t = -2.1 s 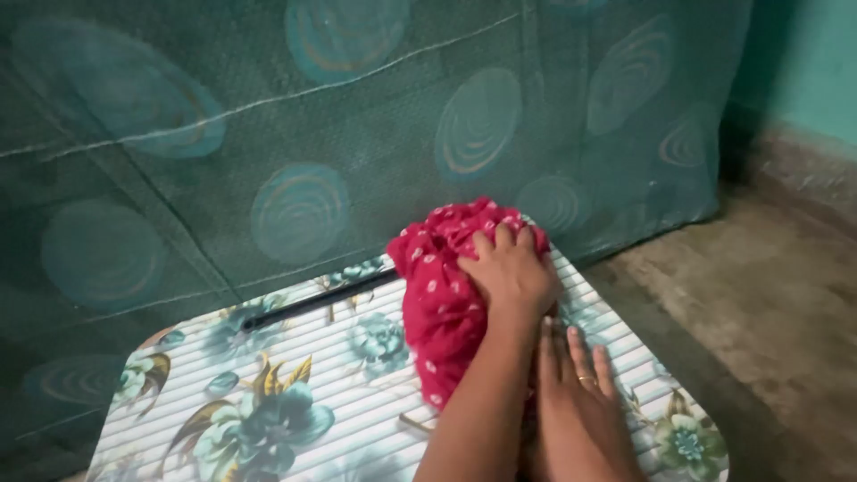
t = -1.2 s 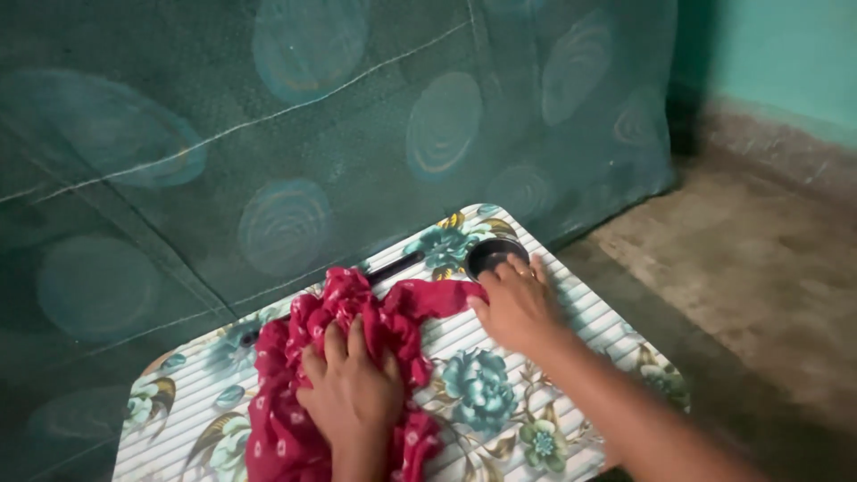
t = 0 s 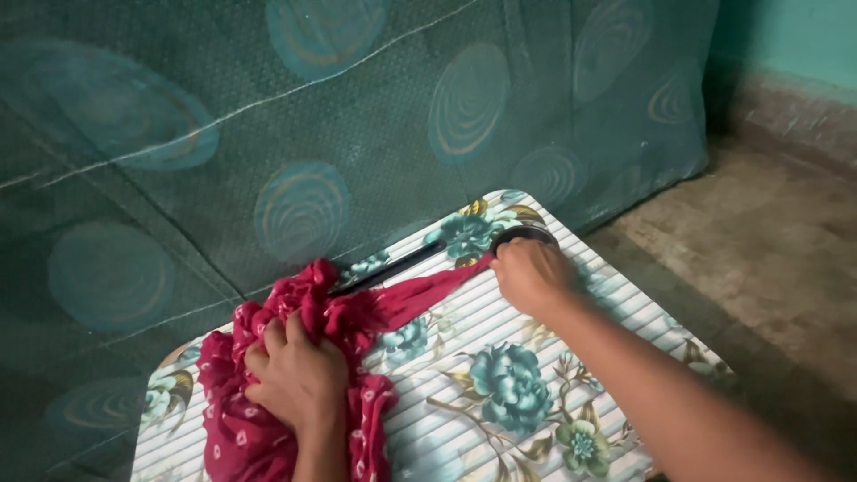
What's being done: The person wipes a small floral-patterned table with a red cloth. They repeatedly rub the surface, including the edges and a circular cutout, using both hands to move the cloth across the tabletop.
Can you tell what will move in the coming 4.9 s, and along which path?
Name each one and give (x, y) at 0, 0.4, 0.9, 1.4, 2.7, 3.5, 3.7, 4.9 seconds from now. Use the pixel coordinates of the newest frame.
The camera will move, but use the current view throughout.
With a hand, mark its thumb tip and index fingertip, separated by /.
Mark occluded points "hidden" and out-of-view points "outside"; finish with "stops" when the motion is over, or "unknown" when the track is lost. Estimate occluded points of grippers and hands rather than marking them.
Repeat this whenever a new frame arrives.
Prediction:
red patterned cloth: (300, 372) (324, 355) (356, 351) (356, 351) (356, 351) outside outside outside
black cup holder insert: (524, 245) (527, 245) (531, 244) (530, 245) (538, 304) outside outside outside
left hand: (317, 338)/(292, 315) (455, 306)/(421, 253) (546, 268)/(528, 266) (552, 266)/(523, 259) (564, 342)/(522, 354) outside outside outside
right hand: (493, 263)/(506, 266) (505, 247)/(508, 242) (535, 238)/(555, 230) (541, 248)/(538, 249) (582, 268)/(550, 272) outside outside outside

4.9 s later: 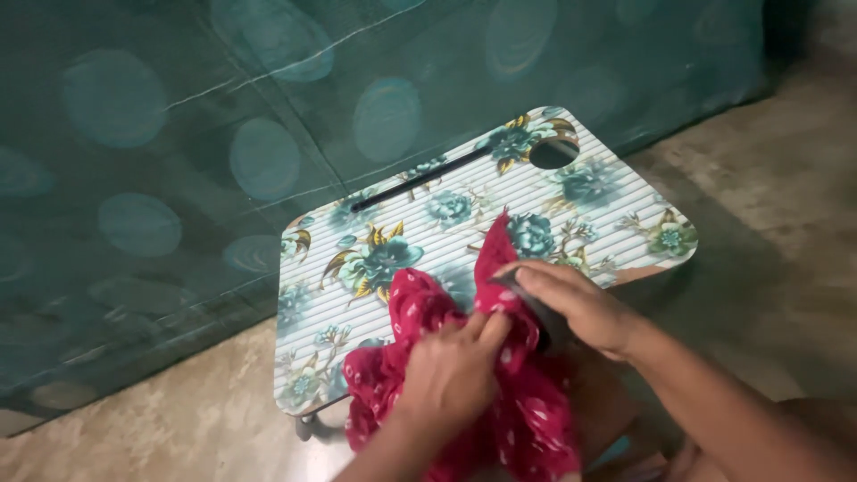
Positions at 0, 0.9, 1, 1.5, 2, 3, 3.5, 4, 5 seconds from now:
red patterned cloth: (469, 375) (484, 351) (486, 346) (495, 368) (503, 365) (494, 369) (498, 367) (495, 369) (494, 362)
black cup holder insert: (530, 311) (550, 283) (553, 286) (551, 276) (546, 264) (558, 274) (557, 273) (553, 284) (559, 287)
left hand: (484, 357)/(497, 334) (495, 318)/(475, 277) (542, 323)/(526, 280) (498, 315)/(512, 291) (588, 309)/(572, 278) (594, 319)/(576, 276) (573, 316)/(561, 270) (515, 310)/(536, 291) (535, 284)/(524, 259)
right hand: (528, 269)/(499, 277) (570, 231)/(515, 253) (568, 240)/(523, 258) (562, 228)/(523, 247) (564, 240)/(519, 245) (577, 237)/(525, 244) (578, 238)/(515, 250) (564, 236)/(524, 255) (566, 289)/(548, 268)

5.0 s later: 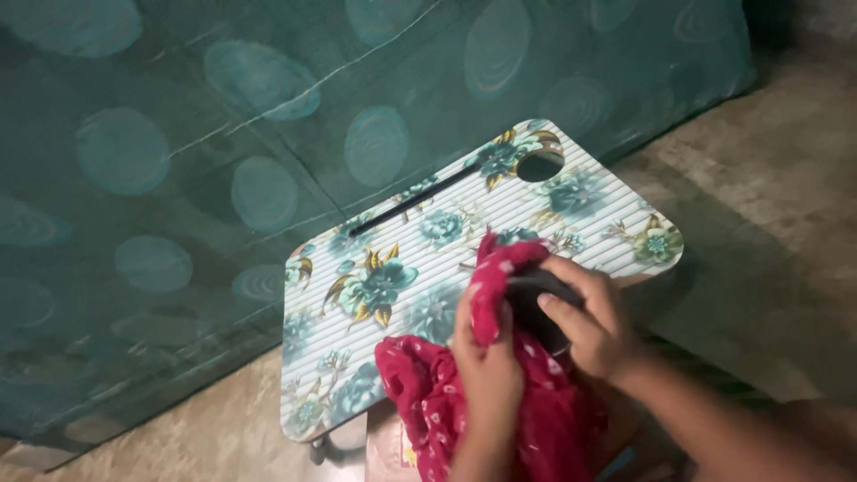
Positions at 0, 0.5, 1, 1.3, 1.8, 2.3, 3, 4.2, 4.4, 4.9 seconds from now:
red patterned cloth: (495, 375) (496, 370) (492, 372) (416, 371) (474, 358) (496, 345) (471, 385) (471, 393) (464, 394) (473, 396)
black cup holder insert: (538, 305) (528, 301) (522, 295) (540, 300) hidden hidden (522, 305) (513, 336) stops
left hand: (513, 304)/(502, 278) (490, 327)/(475, 289) (467, 327)/(445, 310) (280, 328)/(296, 310) (539, 349)/(537, 336) (507, 318)/(501, 286) (371, 319)/(364, 322) (465, 309)/(474, 302) (485, 321)/(479, 323) (469, 315)/(481, 312)
right hand: (545, 307)/(527, 286) (541, 309)/(531, 276) (541, 288)/(514, 252) (540, 295)/(518, 254) (548, 285)/(521, 284) (538, 285)/(512, 281) (556, 259)/(524, 269) (557, 303)/(544, 339) (546, 300)/(539, 341) (550, 307)/(555, 346)

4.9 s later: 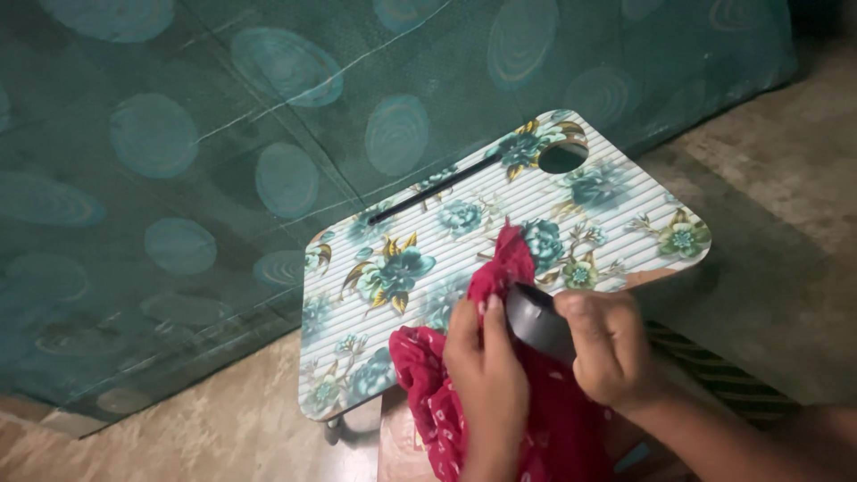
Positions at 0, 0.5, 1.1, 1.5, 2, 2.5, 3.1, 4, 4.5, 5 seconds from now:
red patterned cloth: (498, 382) (499, 382) (500, 380) (491, 377) (487, 367) (505, 370) stops
black cup holder insert: (541, 323) (545, 315) (550, 313) (537, 312) (541, 291) (555, 294) (561, 285) (557, 277) (557, 278) (556, 284)
left hand: (497, 300)/(508, 299) (487, 308)/(502, 305) (515, 316)/(515, 301) (572, 363)/(560, 339) (543, 334)/(548, 304) (527, 301)/(528, 304) (564, 335)/(568, 301) (577, 349)/(585, 319) (570, 331)/(569, 284) (581, 344)/(567, 326)
right hand: (582, 294)/(585, 335) (593, 301)/(570, 293) (570, 238)/(535, 274) (547, 262)/(506, 280) (556, 243)/(512, 268) (565, 239)/(524, 258) (577, 241)/(539, 244) (573, 231)/(534, 240) (569, 238)/(533, 248) (568, 241)/(534, 249)

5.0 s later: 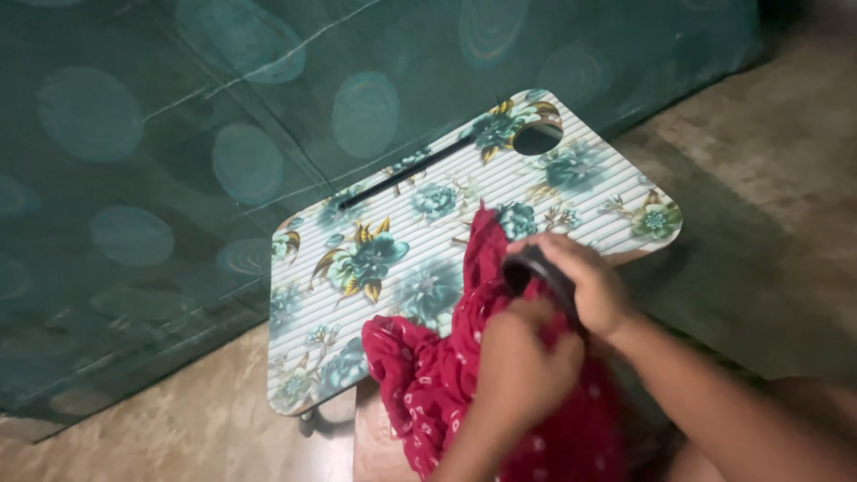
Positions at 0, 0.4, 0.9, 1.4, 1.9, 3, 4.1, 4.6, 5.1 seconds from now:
red patterned cloth: (489, 372) (493, 374) (494, 381) (473, 372) (481, 372) (380, 321) (389, 233) stops
black cup holder insert: (541, 283) (528, 296) (532, 288) (534, 293) (530, 287) (555, 247) (545, 141) (554, 132) (549, 131)
left hand: (566, 344)/(552, 327) (521, 315)/(509, 292) (502, 324)/(504, 290) (530, 343)/(537, 306) (522, 322)/(527, 282) (403, 284)/(382, 265) (558, 170)/(536, 168) (582, 163)/(529, 119) (588, 166)/(560, 126)
right hand: (553, 238)/(518, 246) (538, 253)/(507, 258) (541, 249)/(508, 255) (553, 245)/(514, 252) (551, 242)/(514, 251) (574, 227)/(561, 220) (572, 218)/(577, 203) stops

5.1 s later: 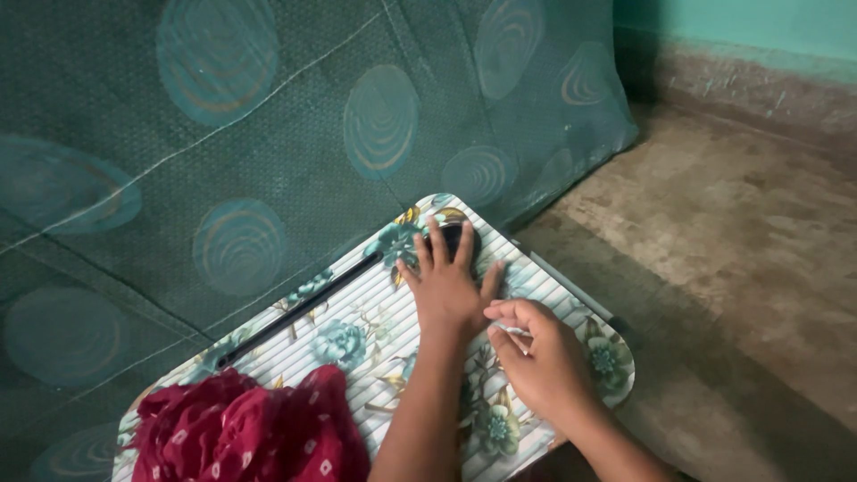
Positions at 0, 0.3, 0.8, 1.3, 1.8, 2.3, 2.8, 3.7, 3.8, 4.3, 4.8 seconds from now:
red patterned cloth: (249, 431) (249, 431) (249, 431) (249, 431) (249, 431) outside (267, 438) outside outside outside outside
black cup holder insert: (453, 242) (453, 239) (450, 249) (447, 261) stops
left hand: (501, 264)/(465, 222) (479, 241)/(469, 217) (475, 249)/(463, 222) (432, 270)/(428, 243) (439, 280)/(422, 259) (248, 441)/(224, 446) (338, 322)/(300, 294) (184, 447)/(133, 427) (189, 467)/(134, 453) (522, 382)/(487, 344) outside
right hand: (492, 331)/(491, 314) (491, 336)/(490, 319) (486, 328)/(486, 312) (469, 314)/(470, 269) (464, 315)/(462, 270) (466, 456)/(461, 374) outside/(411, 396) (433, 463)/(421, 377) (434, 465)/(424, 376) (494, 380)/(498, 324) (476, 432)/(487, 365)

